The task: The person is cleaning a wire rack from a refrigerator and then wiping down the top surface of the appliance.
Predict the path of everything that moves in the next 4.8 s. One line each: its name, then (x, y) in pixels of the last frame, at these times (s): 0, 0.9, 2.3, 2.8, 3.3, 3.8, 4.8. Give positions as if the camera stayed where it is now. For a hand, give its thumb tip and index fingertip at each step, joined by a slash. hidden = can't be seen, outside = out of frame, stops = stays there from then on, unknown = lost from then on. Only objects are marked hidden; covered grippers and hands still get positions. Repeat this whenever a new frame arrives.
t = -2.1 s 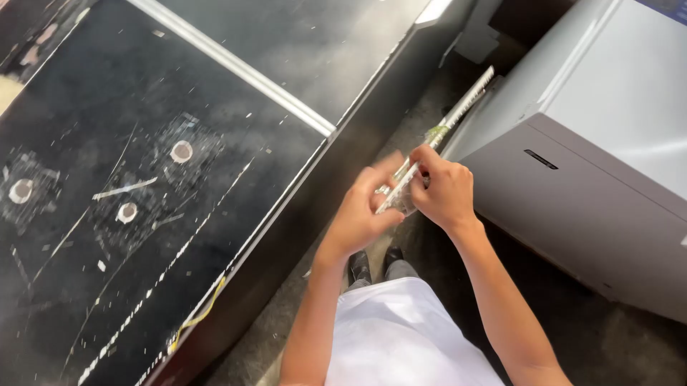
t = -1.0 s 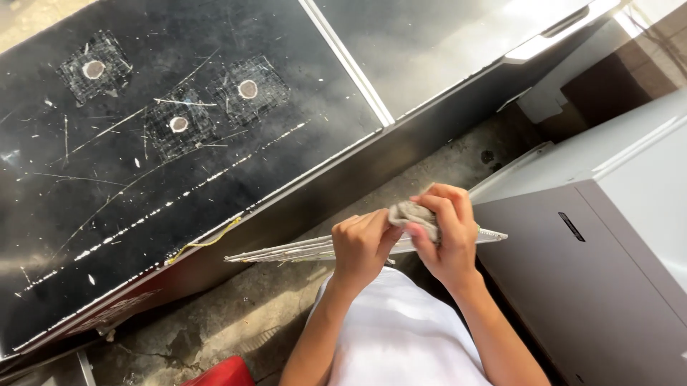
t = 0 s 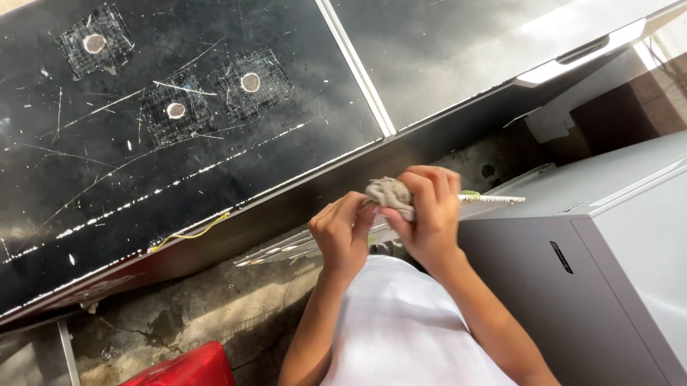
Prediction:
white wire rack: (378, 227) (411, 184) (391, 185) (392, 187) (386, 193) (381, 185) (339, 178)
gray cleaning rag: (392, 196) (373, 182) (366, 179) (369, 181) (396, 173) (424, 146) (346, 146)
left hand: (378, 202)/(374, 214) (361, 175)/(355, 215) (353, 183)/(344, 173) (368, 159)/(347, 203) (365, 177)/(363, 201) (354, 177)/(348, 195) (290, 218)/(242, 165)
right hand: (377, 215)/(396, 181) (364, 186)/(379, 187) (356, 177)/(374, 182) (361, 170)/(373, 184) (388, 177)/(406, 173) (416, 141)/(434, 142) (333, 138)/(362, 148)

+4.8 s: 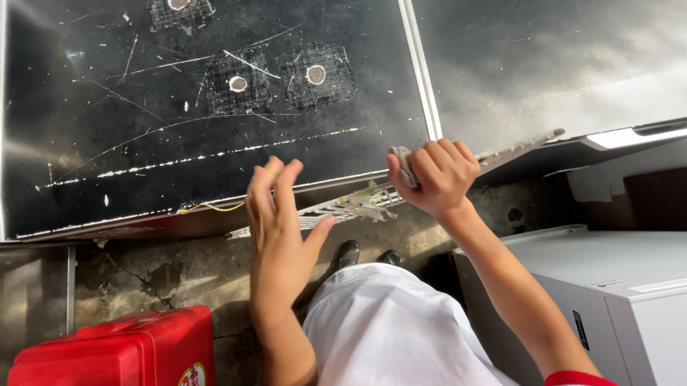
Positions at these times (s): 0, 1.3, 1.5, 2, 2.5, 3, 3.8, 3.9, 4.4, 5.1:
white wire rack: (389, 196) (383, 197) (379, 202) (416, 196) (356, 221) (403, 216) (362, 233) (369, 232) (418, 205) (403, 215)
gray cleaning rag: (405, 166) (478, 149) (469, 157) (384, 191) (455, 180) (380, 193) (400, 221) (422, 223) (378, 191) (387, 197)
left hand: (331, 223)/(302, 162) (367, 205)/(360, 213) (361, 206)/(351, 210) (409, 201)/(396, 205) (401, 194)/(381, 218) (384, 209)/(374, 208) (355, 183)/(350, 231) (339, 185)/(340, 230) (333, 189)/(329, 197) (362, 176)/(359, 213)
right hand: (394, 155)/(420, 172) (469, 136)/(493, 158) (463, 143)/(489, 175) (378, 189)/(396, 193) (442, 177)/(453, 187) (364, 193)/(395, 204) (387, 236)/(402, 220) (412, 235)/(424, 224) (367, 184)/(396, 195) (383, 194)/(402, 206)

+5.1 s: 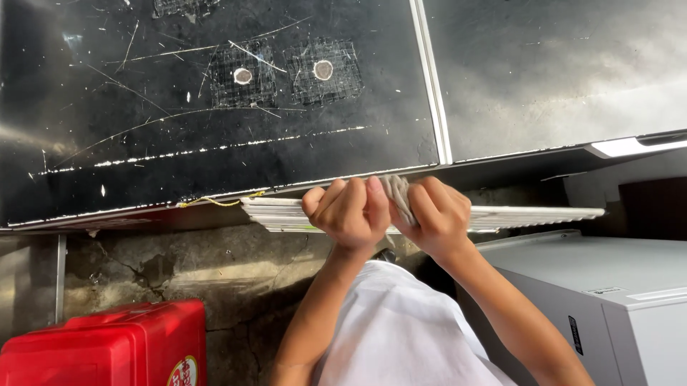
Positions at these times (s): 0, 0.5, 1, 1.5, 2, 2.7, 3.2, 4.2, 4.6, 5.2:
white wire rack: (413, 217) (396, 226) (410, 223) (337, 236) (355, 254) (362, 247) (383, 220) (433, 212) (430, 220) (429, 218)
gray cleaning rag: (397, 197) (413, 213) (447, 217) (406, 229) (385, 247) (424, 224) (484, 170) (490, 154) (481, 220) (464, 193)
left hand: (375, 176)/(369, 213) (377, 175)/(352, 189) (397, 198)/(357, 229) (312, 188)/(286, 229) (383, 225)/(369, 251) (389, 214)/(359, 251) (317, 199)/(335, 238) (393, 205)/(385, 223) (436, 251)/(403, 247) (377, 228)/(369, 245)
right hand: (393, 195)/(412, 207) (400, 212)/(431, 223) (432, 219)/(469, 227) (391, 228)/(422, 233) (396, 231)/(411, 247) (435, 212)/(435, 223) (477, 158)/(469, 165) (483, 128)/(485, 159) (472, 199)/(469, 217) (453, 184)/(467, 195)

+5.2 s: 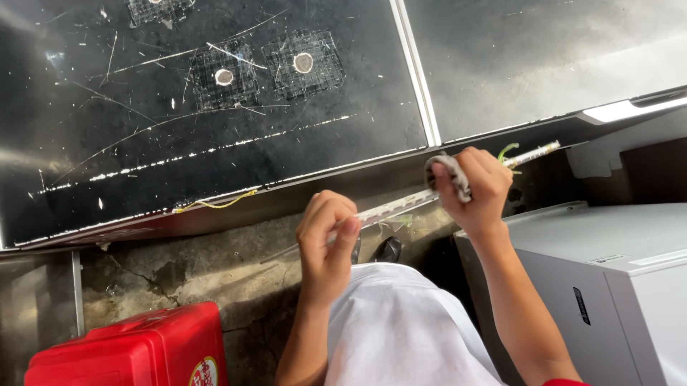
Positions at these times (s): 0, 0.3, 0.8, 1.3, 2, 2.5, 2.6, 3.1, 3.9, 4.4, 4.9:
white wire rack: (413, 204) (412, 205) (442, 198) (436, 212) (389, 216) (372, 213) (367, 211) (368, 214) (363, 213) (360, 239) (384, 276)
gray cleaning rag: (449, 176) (425, 190) (395, 194) (431, 209) (372, 212) (363, 205) (363, 201) (372, 200) (382, 203) (465, 238) (461, 266)
left hand: (357, 218)/(354, 236) (354, 212)/(307, 218) (419, 205)/(382, 200) (427, 220)/(391, 222) (317, 199)/(303, 214) (261, 215)/(246, 206) (278, 242)/(278, 247) (368, 247)/(351, 207) (378, 227)/(367, 206) (402, 251)/(390, 242) (405, 267)/(396, 265)
right hand: (436, 168)/(453, 178) (410, 172)/(438, 196) (397, 188)/(410, 202) (422, 208)/(433, 196) (363, 226)/(383, 215) (353, 216)/(369, 208) (353, 211)/(375, 205) (358, 214)/(377, 210) (358, 212)/(381, 218) (420, 242)/(453, 255) (421, 278)/(448, 280)

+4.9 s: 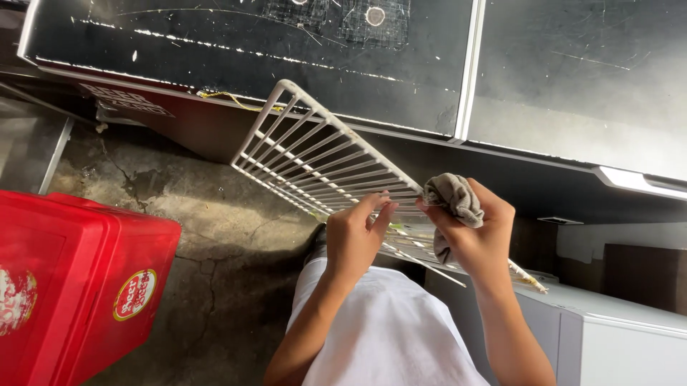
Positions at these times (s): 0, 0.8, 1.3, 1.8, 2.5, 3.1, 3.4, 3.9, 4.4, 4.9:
white wire rack: (376, 198) (354, 198) (350, 195) (348, 191) (341, 186) (347, 181) (350, 176) (357, 169) (363, 168) (368, 172)
gray cleaning rag: (453, 203) (386, 189) (374, 179) (377, 174) (352, 170) (341, 168) (355, 156) (364, 150) (376, 148) (379, 155)
left hand: (395, 205)/(388, 200) (356, 194)/(355, 192) (349, 189)/(349, 188) (349, 184)/(348, 184) (337, 179)/(335, 180) (338, 177)/(336, 176) (349, 173)/(345, 168) (336, 162)/(336, 140) (353, 166)/(338, 136) (370, 168)/(350, 147)
right hand: (412, 203)/(436, 212) (353, 192)/(374, 204) (343, 184)/(363, 197) (347, 177)/(366, 188) (340, 180)/(353, 166) (335, 178)/(340, 166) (346, 166)/(350, 154) (351, 156)/(358, 151) (359, 158)/(362, 151) (365, 164)/(365, 153)

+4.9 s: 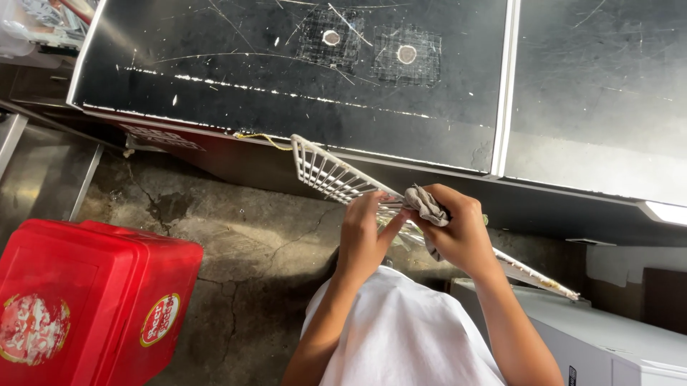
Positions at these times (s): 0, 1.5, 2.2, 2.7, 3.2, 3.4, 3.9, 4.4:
white wire rack: (413, 222) (349, 212) (344, 229) (360, 219) (373, 205) (375, 204) (360, 203) (358, 222)
gray cleaning rag: (426, 207) (391, 204) (370, 219) (445, 240) (420, 231) (399, 214) (380, 222) (325, 236)
left hand: (413, 216)/(392, 194) (340, 246)/(340, 245) (409, 221)/(417, 224) (376, 196)/(382, 217) (360, 180)/(374, 203) (341, 177)/(361, 195) (309, 214)/(384, 179) (351, 194)/(386, 190)
right hand: (412, 215)/(412, 205) (384, 205)/(387, 194) (362, 221)/(368, 205) (433, 239)/(436, 203) (411, 226)/(418, 203) (397, 211)/(401, 197) (374, 218)/(376, 200) (341, 247)/(314, 216)

